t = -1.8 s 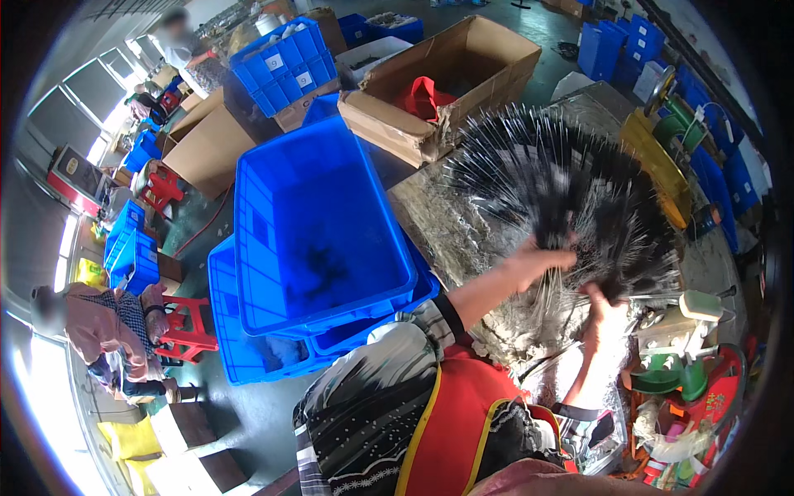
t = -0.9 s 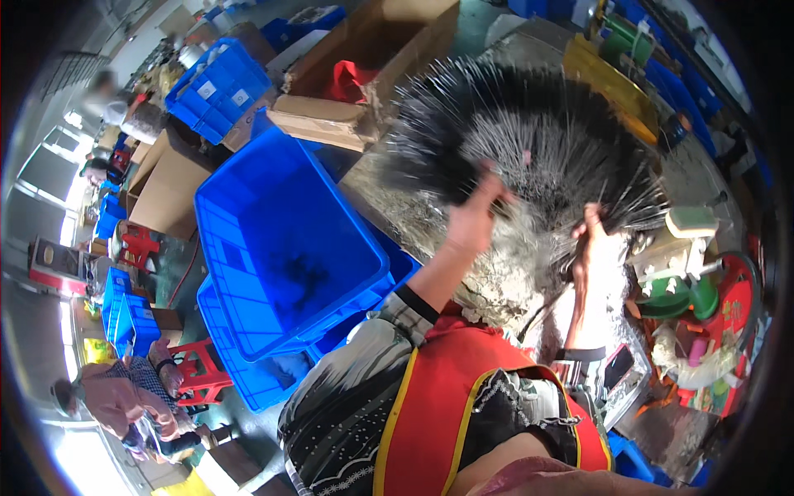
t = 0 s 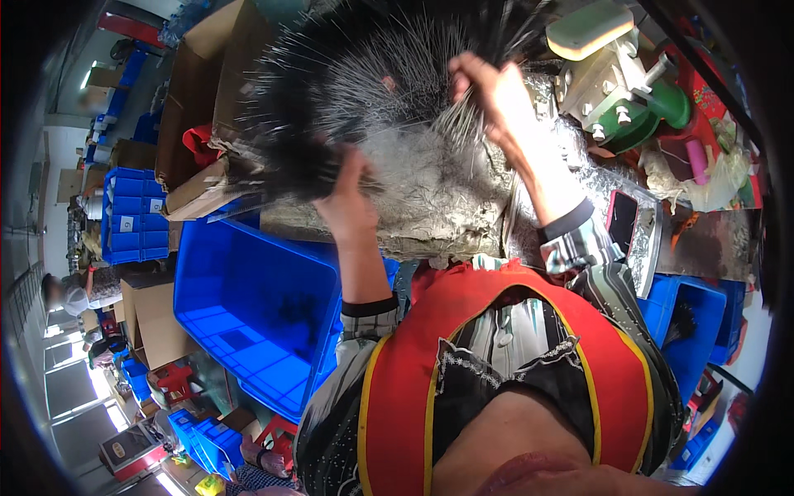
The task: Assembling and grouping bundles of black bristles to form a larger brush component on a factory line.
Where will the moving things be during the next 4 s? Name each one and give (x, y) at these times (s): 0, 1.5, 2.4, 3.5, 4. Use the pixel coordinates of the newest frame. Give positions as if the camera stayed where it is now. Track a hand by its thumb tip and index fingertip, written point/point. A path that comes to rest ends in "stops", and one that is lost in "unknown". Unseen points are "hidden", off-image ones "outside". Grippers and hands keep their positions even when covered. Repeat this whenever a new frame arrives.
small bundle of black wire-stem brushes: (304, 171) (386, 121) (407, 146) (377, 141) (322, 137)
left hand: (354, 152)/(333, 137) (430, 159)/(443, 151) (431, 156)/(421, 135) (427, 156)/(419, 139) (396, 149)/(392, 136)
right hand: (462, 67)/(455, 72) (439, 191)/(437, 159) (467, 65)/(451, 26) (417, 100)/(420, 102) (449, 78)/(439, 77)

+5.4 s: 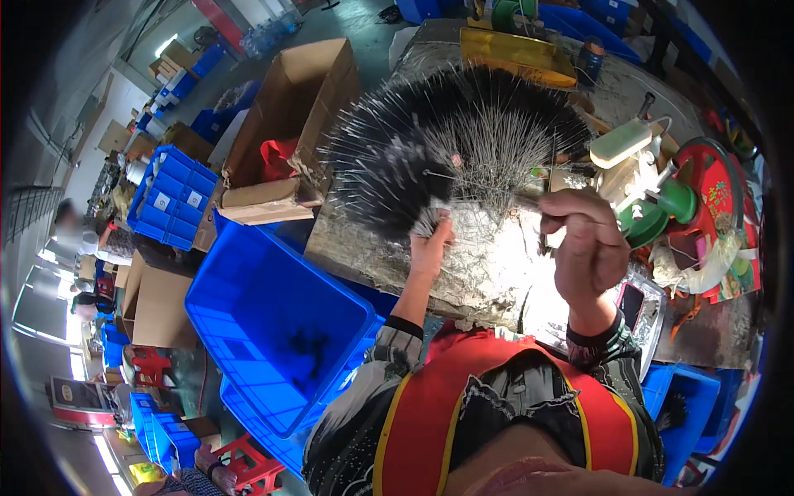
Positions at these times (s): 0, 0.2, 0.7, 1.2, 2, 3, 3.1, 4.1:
small bundle of black wire-stem brushes: (399, 188) (396, 205) (447, 214) (445, 202) (465, 221) (500, 205) (504, 203) (452, 257)
left hand: (448, 221)/(447, 214) (449, 224)/(446, 213) (473, 237)/(470, 223) (479, 239)/(474, 218) (479, 247)/(473, 220) (477, 255)/(474, 240) (476, 256)/(474, 241) (412, 250)/(416, 264)
right hand: (579, 216)/(556, 198) (538, 182)/(526, 176) (509, 167)/(497, 149) (496, 184)/(489, 166) (495, 209)/(501, 171) (466, 267)/(462, 220) (471, 270)/(466, 226) (462, 287)/(463, 280)

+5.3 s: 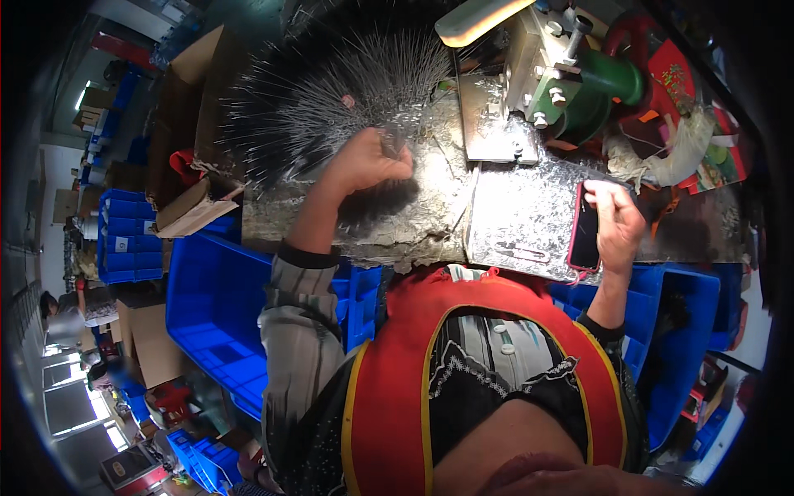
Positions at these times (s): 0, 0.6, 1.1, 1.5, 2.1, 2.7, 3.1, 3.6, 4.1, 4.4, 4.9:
small bundle of black wire-stem brushes: (382, 174) (451, 156) (460, 152) (462, 149) (460, 146) (466, 143) (473, 159) (468, 150) stops
red cloth-wrapped handwheel: (658, 105) (662, 122) (666, 133) (664, 137) stops
left hand: (410, 174)/(405, 168) (424, 126)/(430, 115) (444, 120)/(448, 111) (446, 118)/(447, 109) (444, 113)/(443, 105) (442, 108)/(436, 101) (459, 121)/(462, 114) (446, 124)/(450, 110) (449, 119)/(454, 108) stops
right hand: (603, 190)/(595, 185) (646, 154)/(646, 149) (663, 144)/(663, 162) (657, 149)/(656, 171) (653, 154)/(650, 168) (674, 133)/(680, 161) (659, 149)/(657, 163) (663, 148)/(663, 175) (670, 140)/(674, 168) (670, 143)/(669, 164) (652, 156)/(647, 156)

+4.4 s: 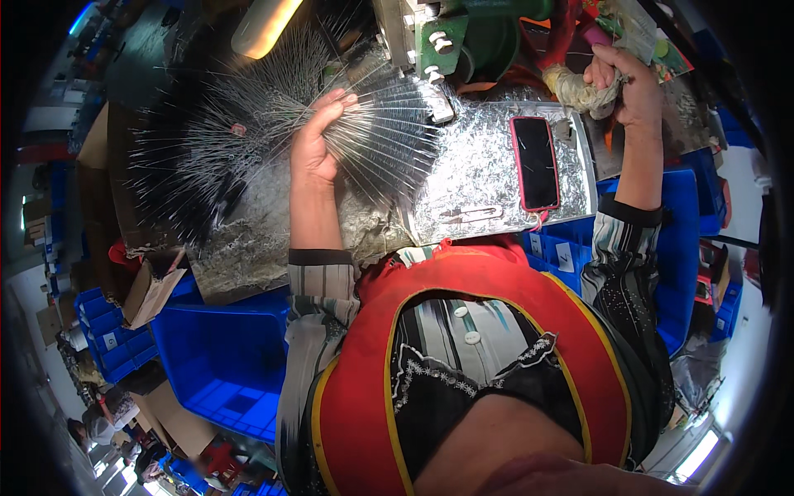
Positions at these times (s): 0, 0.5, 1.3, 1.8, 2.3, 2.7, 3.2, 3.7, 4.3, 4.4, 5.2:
left hand: (338, 107)/(342, 92) (337, 107)/(343, 92) (338, 106)/(343, 90) (328, 109)/(330, 94) (330, 104)/(331, 89) (332, 106)/(325, 93) (333, 99)/(323, 88) (328, 98)/(318, 89) (339, 113)/(343, 99) (339, 112)/(342, 98) (343, 112)/(347, 93)
right hand: (602, 48)/(608, 71) (584, 67)/(578, 69) (596, 54)/(604, 78) (593, 53)/(605, 82) (578, 68)/(580, 86) (594, 53)/(602, 76) (576, 71)/(569, 68) (588, 58)/(593, 76) (592, 53)/(602, 82) (592, 55)/(600, 83) (587, 61)/(589, 79)

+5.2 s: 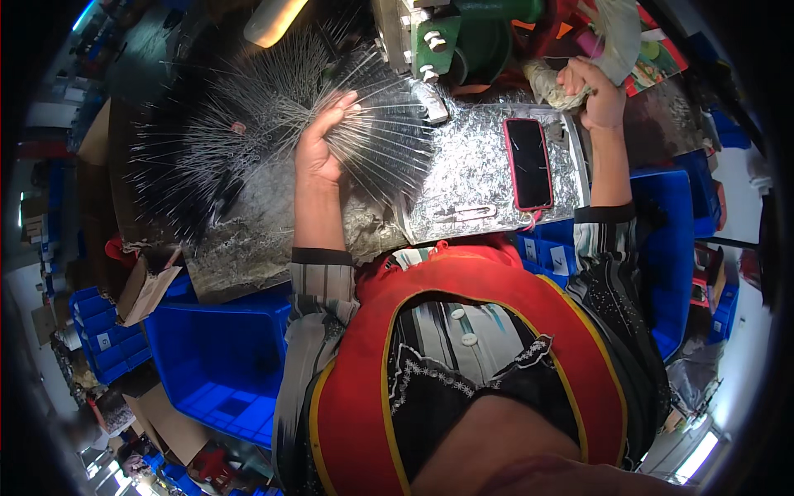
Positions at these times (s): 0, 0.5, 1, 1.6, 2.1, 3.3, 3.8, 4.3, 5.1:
right hand: (576, 61)/(579, 78) (585, 50)/(593, 72) (576, 59)/(578, 77) (574, 67)/(571, 79) (583, 53)/(591, 74) (584, 54)/(591, 77) (575, 60)/(578, 77) (588, 48)/(597, 69) (581, 55)/(589, 79)

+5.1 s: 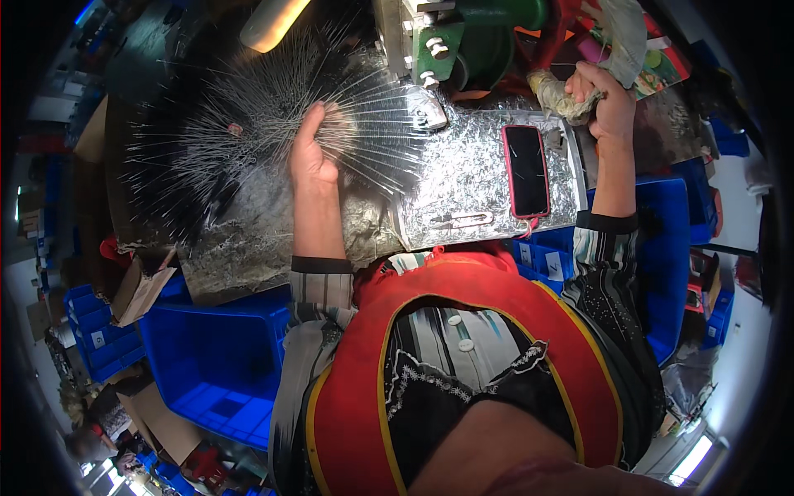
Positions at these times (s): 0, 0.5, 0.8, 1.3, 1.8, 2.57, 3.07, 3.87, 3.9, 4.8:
small bundle of black wire-stem brushes: (355, 125) (356, 126) (356, 124) (355, 126) (355, 127) (353, 124) (352, 123) (361, 129) (362, 130) (372, 137)
left hand: (320, 107)/(323, 102) (326, 99)/(328, 96) (324, 99)/(324, 95) (317, 103)/(316, 99) (315, 101)/(317, 98) (315, 97)/(316, 94) (313, 95)/(316, 94) (330, 102)/(323, 97) (330, 102)/(322, 97) (338, 110)/(346, 107)
right hand: (582, 63)/(590, 88) (590, 57)/(598, 80) (564, 81)/(559, 86) (580, 65)/(583, 83) (590, 54)/(597, 77) (571, 74)/(571, 91) (582, 64)/(585, 80) (579, 67)/(581, 86) (579, 67)/(582, 86) (562, 77)/(560, 88)

